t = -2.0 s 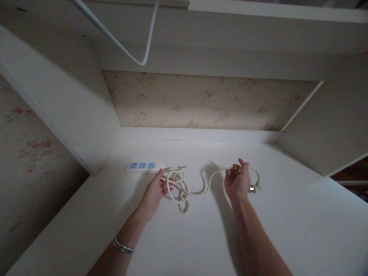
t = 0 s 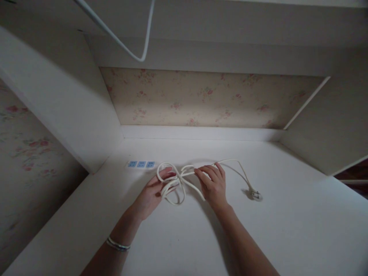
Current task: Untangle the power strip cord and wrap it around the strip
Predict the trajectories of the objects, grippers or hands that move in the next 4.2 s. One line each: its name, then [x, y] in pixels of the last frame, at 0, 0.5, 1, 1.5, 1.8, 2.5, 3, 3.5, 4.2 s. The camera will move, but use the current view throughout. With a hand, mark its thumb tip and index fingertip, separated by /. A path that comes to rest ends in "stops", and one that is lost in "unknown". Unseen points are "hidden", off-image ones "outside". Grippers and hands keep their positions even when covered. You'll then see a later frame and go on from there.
left hand: [168, 181]/[172, 172] [178, 187]/[180, 178] [176, 188]/[181, 189] [178, 189]/[175, 193] [180, 188]/[178, 188] [178, 186]/[178, 187] [170, 193]/[169, 186] [163, 188]/[166, 193] [173, 191]/[183, 217]
right hand: [200, 175]/[194, 171] [188, 182]/[184, 178] [189, 185]/[183, 179] [189, 186]/[180, 177] [179, 185]/[178, 187] [190, 173]/[189, 183] [205, 167]/[205, 170] [205, 167]/[204, 169] [200, 166]/[198, 173]

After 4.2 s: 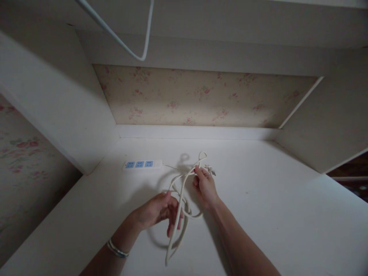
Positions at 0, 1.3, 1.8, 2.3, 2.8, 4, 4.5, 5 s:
white power strip with cord: [181, 179] [178, 173] [176, 170] [177, 170] [186, 181] [181, 181] [176, 176] [173, 174]
left hand: [169, 192]/[179, 218] [151, 172]/[157, 169] [155, 176]/[161, 172] [154, 178]/[167, 177] [187, 205]/[185, 177] [180, 193]/[184, 193] [169, 182]/[169, 171] [163, 191]/[168, 173]
right hand: [197, 166]/[195, 173] [199, 168]/[199, 170] [192, 179]/[193, 172] [171, 193]/[162, 187] [266, 148]/[249, 133] [244, 151]/[246, 155] [212, 164]/[216, 160] [187, 183]/[184, 177]

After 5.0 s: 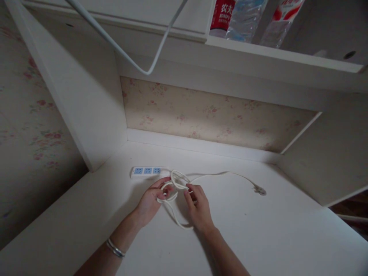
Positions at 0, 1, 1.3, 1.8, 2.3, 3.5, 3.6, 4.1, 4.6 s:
left hand: [164, 197]/[171, 180] [174, 189]/[173, 196] [170, 191]/[172, 192] [169, 182]/[171, 187] [176, 188]/[177, 185] [161, 179]/[164, 184] [162, 180]/[165, 183] [183, 207]/[186, 206] [184, 214]/[189, 214]
right hand: [187, 193]/[186, 187] [191, 192]/[187, 188] [192, 191]/[188, 187] [196, 188]/[194, 181] [196, 188]/[192, 186] [209, 181]/[207, 183] [210, 181]/[208, 183] [203, 181]/[200, 182] [211, 181]/[208, 180]

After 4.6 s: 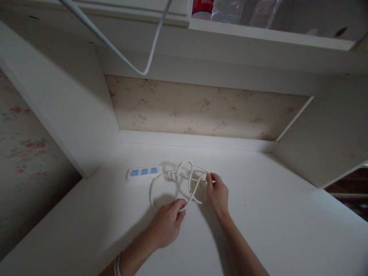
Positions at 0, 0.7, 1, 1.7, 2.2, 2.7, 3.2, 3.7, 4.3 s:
left hand: [184, 212]/[188, 212] [158, 182]/[157, 191] [152, 178]/[153, 189] [154, 179]/[155, 186] [164, 187]/[164, 184] [162, 185]/[162, 181] [175, 196]/[178, 194] [180, 201]/[179, 202] [175, 196]/[177, 195]
right hand: [209, 175]/[206, 175] [214, 180]/[211, 178] [208, 185]/[203, 186] [198, 188]/[196, 192] [220, 173]/[215, 175] [232, 174]/[229, 175] [238, 179]/[233, 175] [189, 196]/[185, 195] [221, 181]/[228, 187]

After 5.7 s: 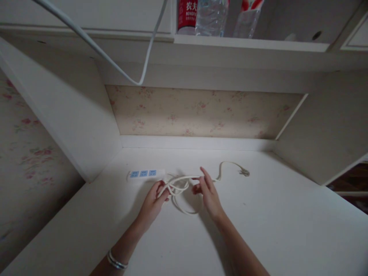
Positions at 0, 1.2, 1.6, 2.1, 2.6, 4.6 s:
white power strip with cord: [173, 183] [182, 188] [182, 184] [180, 182] [181, 184] [160, 171]
left hand: [171, 189]/[171, 185] [169, 203]/[174, 203] [164, 189]/[165, 187] [164, 189]/[166, 186] [170, 196]/[174, 185] [193, 234]/[196, 238]
right hand: [203, 179]/[203, 170] [246, 171]/[244, 174] [253, 174]/[248, 177] [221, 176]/[233, 166] [203, 187]/[190, 194] [322, 212]/[320, 208]

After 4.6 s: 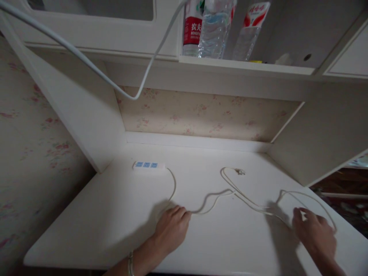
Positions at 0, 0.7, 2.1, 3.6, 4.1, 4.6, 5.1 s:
white power strip with cord: [161, 167] [151, 162] [140, 170] [158, 192] [157, 183] [164, 225] [164, 186]
left hand: [186, 218]/[188, 222] [156, 172]/[155, 160] [134, 184]/[131, 169] [144, 202]/[154, 181] [144, 192]/[153, 174] [151, 232]/[169, 209] [151, 198]/[158, 176]
right hand: [295, 208]/[295, 206] [203, 216]/[199, 201] [166, 163]/[169, 149] [173, 171]/[176, 179] [174, 205]/[179, 204] [173, 186]/[188, 190] [172, 191]/[174, 205]

